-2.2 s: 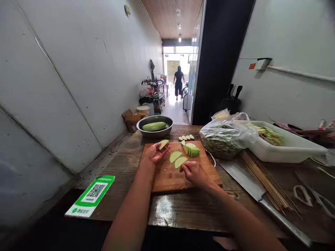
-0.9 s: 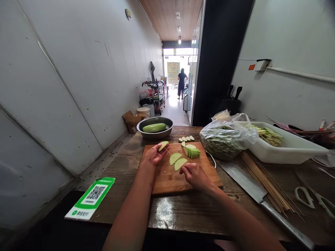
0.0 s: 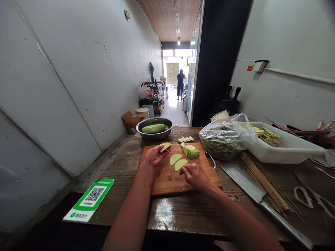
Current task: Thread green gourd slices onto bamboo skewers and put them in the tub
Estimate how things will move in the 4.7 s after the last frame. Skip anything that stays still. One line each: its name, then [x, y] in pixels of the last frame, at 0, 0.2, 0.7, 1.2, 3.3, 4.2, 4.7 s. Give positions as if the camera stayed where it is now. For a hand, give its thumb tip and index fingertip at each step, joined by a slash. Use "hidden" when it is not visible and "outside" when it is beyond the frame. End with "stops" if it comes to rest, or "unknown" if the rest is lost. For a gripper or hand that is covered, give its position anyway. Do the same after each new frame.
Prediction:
bamboo skewer with gourd slices: [178, 162] [178, 162] [179, 161] [180, 157] [184, 149] [179, 155] [180, 155]
half-moon green gourd slice: [165, 146] [166, 147] [169, 148] [174, 148] [179, 139] [174, 143] [175, 145]
left hand: [163, 146]/[165, 143] [164, 147]/[166, 144] [167, 147]/[169, 145] [172, 146]/[174, 145] [170, 145]/[170, 146] [173, 140]/[172, 140] [174, 142]/[174, 141]
right hand: [183, 169]/[180, 176] [184, 169]/[180, 176] [184, 168]/[180, 176] [185, 165]/[180, 171] [188, 157]/[184, 163] [182, 162]/[180, 168] [183, 162]/[180, 169]

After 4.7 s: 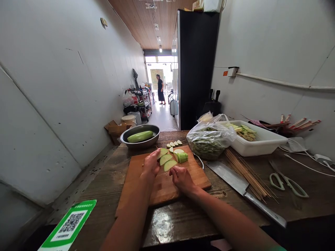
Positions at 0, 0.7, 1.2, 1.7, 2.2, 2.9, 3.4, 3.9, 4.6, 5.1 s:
bamboo skewer with gourd slices: [168, 162] [170, 153] [170, 153] [171, 153] [168, 156] [170, 155] [166, 160] [174, 152] [170, 155] [163, 165]
half-moon green gourd slice: [162, 152] [164, 145] [164, 144] [165, 143] [161, 146] [163, 145] [158, 150] [168, 144] [164, 147] [155, 159]
half-moon green gourd slice: [159, 161] [159, 161] [159, 161] [159, 161] [159, 161] [159, 161] [159, 161] [159, 161] [155, 149] [145, 152]
left hand: [162, 150]/[161, 148] [172, 152]/[171, 151] [171, 152]/[171, 152] [173, 153]/[174, 155] [163, 149]/[164, 147] [166, 150]/[167, 149] [155, 147]/[157, 146] [154, 147]/[153, 145] [152, 151]/[152, 149] [144, 153]/[144, 150]
right hand: [171, 169]/[169, 176] [174, 164]/[172, 171] [174, 165]/[171, 169] [175, 164]/[172, 170] [173, 168]/[169, 172] [174, 165]/[170, 170] [172, 169]/[168, 175] [178, 162]/[174, 167] [177, 165]/[173, 170] [172, 174]/[168, 179]

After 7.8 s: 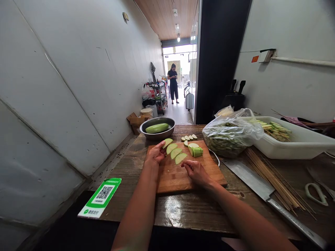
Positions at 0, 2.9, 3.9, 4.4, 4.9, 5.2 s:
bamboo skewer with gourd slices: [178, 155] [272, 121] hidden hidden hidden hidden
thin bamboo skewer: hidden hidden [295, 177] [222, 158] [191, 159] [188, 163]
half-moon green gourd slice: hidden hidden [193, 144] [180, 140] [174, 146] [175, 147]
left hand: [165, 142]/[165, 140] [172, 139]/[172, 138] [192, 149]/[196, 145] [179, 144]/[180, 141] [172, 145]/[172, 142] [173, 145]/[173, 144]
right hand: [185, 165]/[181, 168] [284, 117]/[285, 120] [297, 179]/[296, 180] [232, 170]/[222, 163] [197, 171]/[191, 159] [195, 173]/[188, 163]

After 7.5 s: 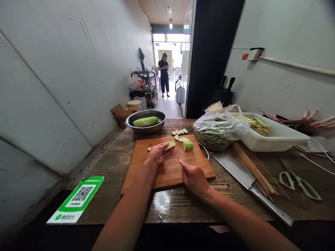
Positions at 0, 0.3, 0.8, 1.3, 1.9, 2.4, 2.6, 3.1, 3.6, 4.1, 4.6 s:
thin bamboo skewer: [179, 160] [178, 159] [179, 159] [184, 156] [202, 151] [202, 151] [200, 149] [182, 156] stops
half-moon green gourd slice: [170, 145] [171, 145] [172, 145] [180, 148] [201, 140] [201, 140] [198, 141] [183, 155] stops
half-moon green gourd slice: [184, 139] [184, 139] [184, 139] [184, 139] [184, 139] [186, 137] [184, 134] [167, 139] stops
left hand: [169, 144]/[169, 143] [169, 144]/[168, 143] [171, 144]/[170, 143] [179, 147]/[180, 146] [182, 139]/[185, 132] [185, 140]/[190, 136] [183, 138]/[187, 131] [165, 140]/[166, 139] stops
right hand: [183, 170]/[178, 161] [183, 169]/[177, 160] [183, 168]/[178, 159] [185, 160]/[182, 162] [202, 145]/[199, 148] [203, 145]/[199, 147] [200, 147]/[196, 149] [186, 162]/[184, 163] stops

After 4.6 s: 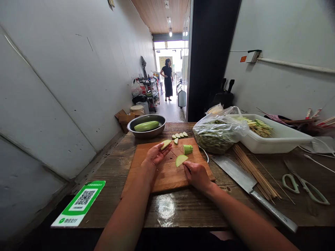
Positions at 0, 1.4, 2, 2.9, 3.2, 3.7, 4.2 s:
half-moon green gourd slice: [166, 144] [170, 145] [172, 143] [172, 145] [175, 147] [174, 146] [176, 143]
left hand: [164, 145]/[166, 141] [168, 145]/[170, 143] [167, 143]/[171, 141] [168, 144]/[170, 141] [172, 145]/[174, 144] [176, 147]/[175, 143] [173, 141]/[176, 139]

